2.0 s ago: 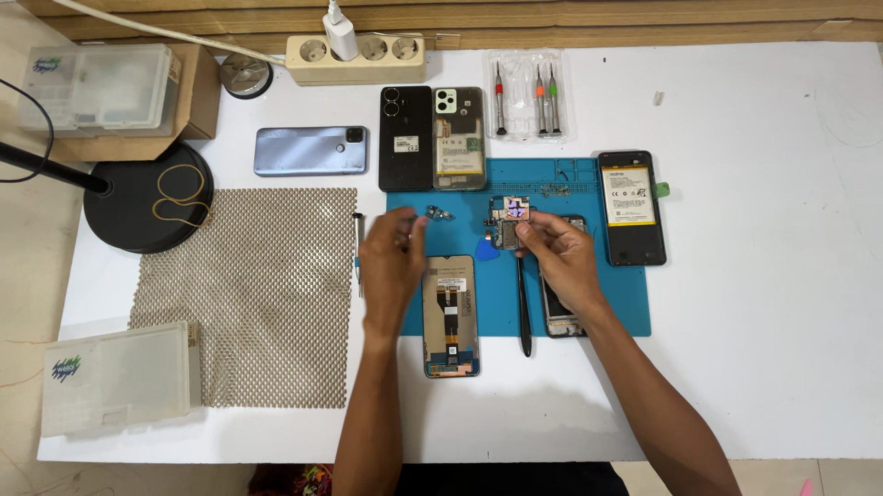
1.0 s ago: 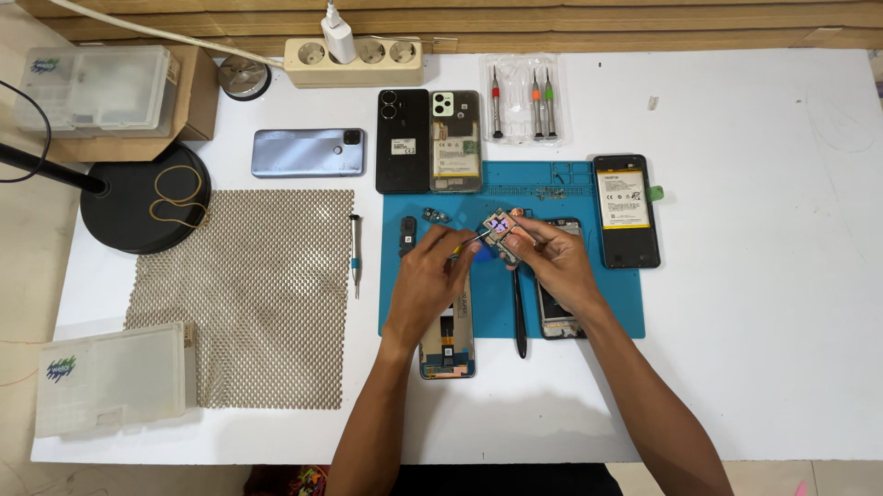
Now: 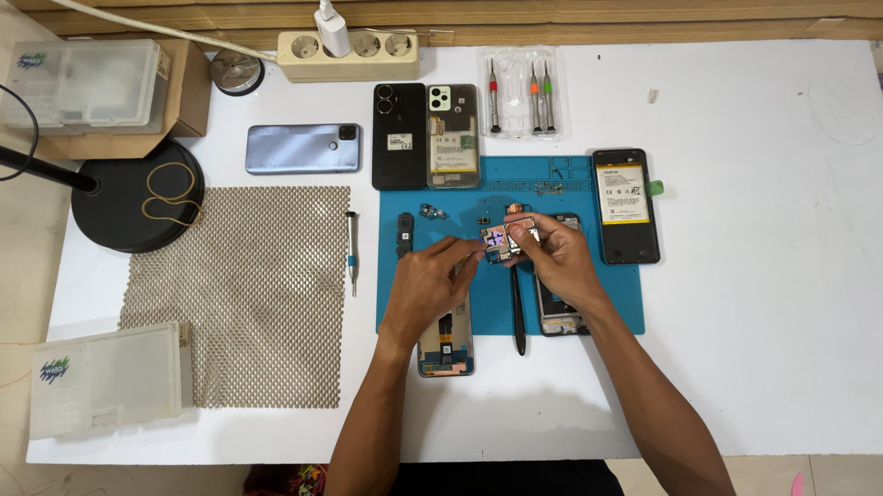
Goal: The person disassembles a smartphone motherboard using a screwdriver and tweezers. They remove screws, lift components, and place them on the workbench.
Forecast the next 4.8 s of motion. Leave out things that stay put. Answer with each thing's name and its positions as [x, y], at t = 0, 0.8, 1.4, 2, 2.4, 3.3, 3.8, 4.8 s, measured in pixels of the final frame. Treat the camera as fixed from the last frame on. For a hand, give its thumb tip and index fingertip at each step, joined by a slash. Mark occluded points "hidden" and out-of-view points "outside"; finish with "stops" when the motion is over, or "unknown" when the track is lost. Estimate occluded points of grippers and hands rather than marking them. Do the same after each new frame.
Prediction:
yellow-banded screwdriver: [457, 259] hidden hidden [462, 270] [453, 242] [390, 237] stops
left hand: [481, 258]/[479, 250] [480, 254]/[482, 248] [485, 257]/[483, 253] [490, 260]/[488, 257] [472, 239]/[471, 233] [396, 232]/[386, 222] [495, 249]/[493, 225] [496, 246]/[496, 223]
right hand: [513, 232]/[503, 221] [513, 228]/[502, 220] [512, 229]/[502, 221] [514, 226]/[503, 216] [521, 223]/[523, 199] [517, 233]/[527, 230] [513, 237]/[512, 223] [506, 233]/[512, 224]

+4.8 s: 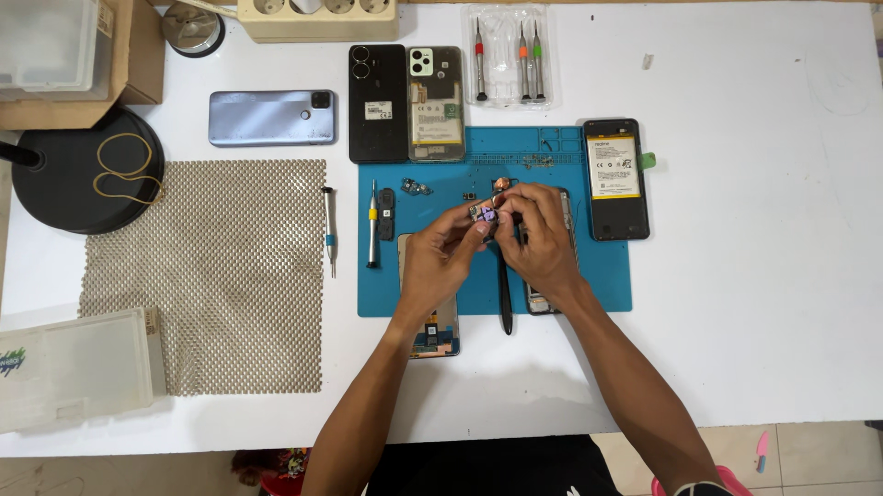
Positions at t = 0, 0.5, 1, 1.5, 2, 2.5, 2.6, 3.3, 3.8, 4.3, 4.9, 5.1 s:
smartphone motherboard: [488, 215] [482, 217] [483, 221] [479, 222] [488, 222] [482, 221] [481, 222] [470, 233] [443, 223] stops
small copper foil piece: [502, 183] [502, 183] [502, 183] [502, 183] [502, 183] [502, 183] [502, 183] [502, 183] [502, 183] [499, 191] [510, 147] [508, 136]
left hand: [486, 228]/[487, 204] [479, 225]/[481, 203] [473, 223]/[482, 204] [473, 222]/[481, 198] [489, 230]/[493, 206] [491, 235]/[493, 219] [489, 234]/[492, 223] [479, 242]/[479, 241] [452, 220]/[455, 217] stops
right hand: [496, 215]/[503, 205] [494, 221]/[492, 208] [509, 209]/[511, 200] [491, 226]/[491, 209] [491, 227]/[506, 220] [497, 226]/[506, 224] [496, 228]/[504, 226] [503, 237]/[515, 234] [519, 193]/[521, 184] [508, 194]/[502, 184] [522, 155]/[516, 148] [522, 152]/[507, 138]

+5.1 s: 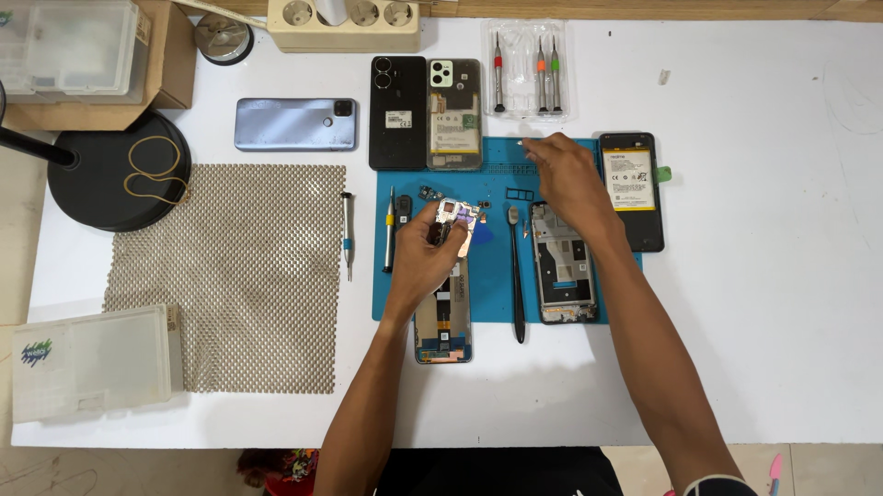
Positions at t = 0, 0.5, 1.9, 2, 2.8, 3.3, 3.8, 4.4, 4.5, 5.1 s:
left hand: [463, 222]/[468, 218] [463, 222]/[468, 218] [474, 220]/[473, 205] [474, 220]/[474, 203] [476, 222]/[474, 202] [473, 225]/[462, 188] [474, 226]/[467, 193] [474, 229]/[465, 196] [473, 226]/[460, 192] [471, 224]/[459, 189]
right hand: [536, 158]/[521, 144] [531, 191]/[527, 172] [505, 201]/[501, 185] [493, 222]/[489, 196] [495, 205]/[494, 204] [550, 164]/[547, 152] [497, 210]/[491, 171] [490, 218]/[483, 195] stops

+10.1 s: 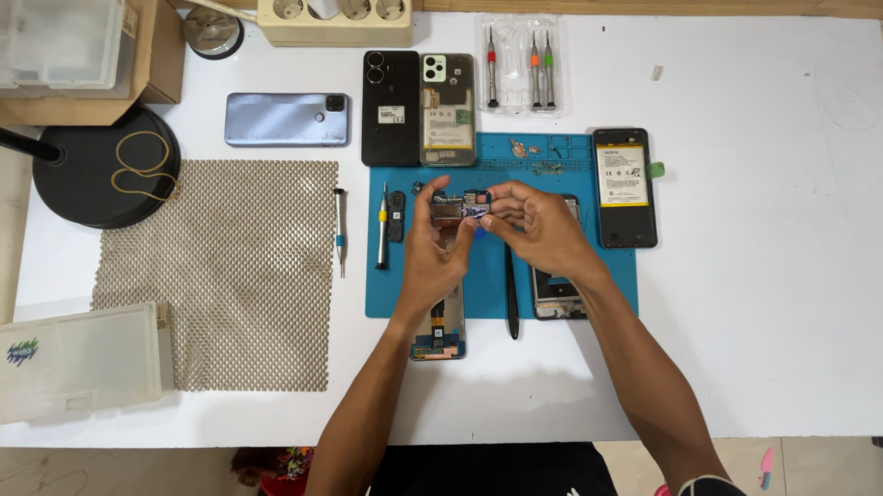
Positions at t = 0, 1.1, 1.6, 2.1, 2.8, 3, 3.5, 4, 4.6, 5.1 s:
left hand: [473, 221]/[450, 179] [467, 212]/[449, 184] [476, 226]/[456, 181] [474, 220]/[450, 178] [466, 213]/[451, 179] [458, 208]/[450, 177] stops
right hand: [485, 224]/[484, 200] [481, 213]/[476, 200] [482, 211]/[484, 209] [485, 230]/[473, 209] [513, 184]/[519, 203] [511, 187]/[509, 188] [510, 183]/[529, 197] [521, 184]/[513, 165] [521, 189]/[529, 158] [511, 195]/[519, 175]

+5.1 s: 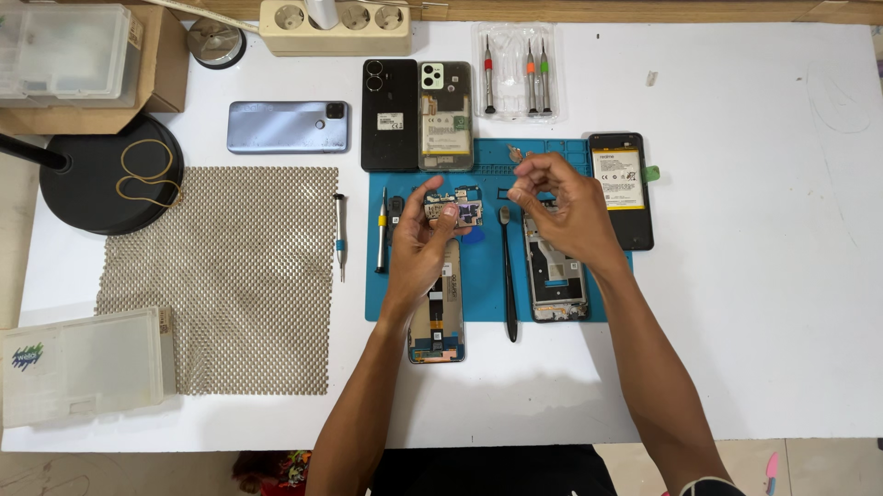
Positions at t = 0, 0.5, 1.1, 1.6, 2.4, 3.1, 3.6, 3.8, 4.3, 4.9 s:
smartphone motherboard: [454, 208] [453, 208] [454, 207] [451, 203] [436, 208] [452, 211] stops
black cleaning brush: [509, 274] [509, 274] [509, 274] [509, 274] [521, 231] [530, 216] [530, 216] [525, 228] [528, 228] [539, 220]
left hand: [454, 209]/[445, 179] [454, 208]/[445, 179] [454, 208]/[445, 179] [450, 208]/[442, 176] [446, 205]/[436, 197] [445, 204]/[459, 204] stops
right hand: [511, 197]/[519, 177] [515, 197]/[533, 180] [521, 190]/[523, 162] [499, 259]/[526, 258] [496, 223]/[500, 226] [503, 214]/[499, 206] [505, 218]/[501, 214] [503, 228]/[499, 229] [508, 231]/[506, 232] [509, 219]/[507, 214]

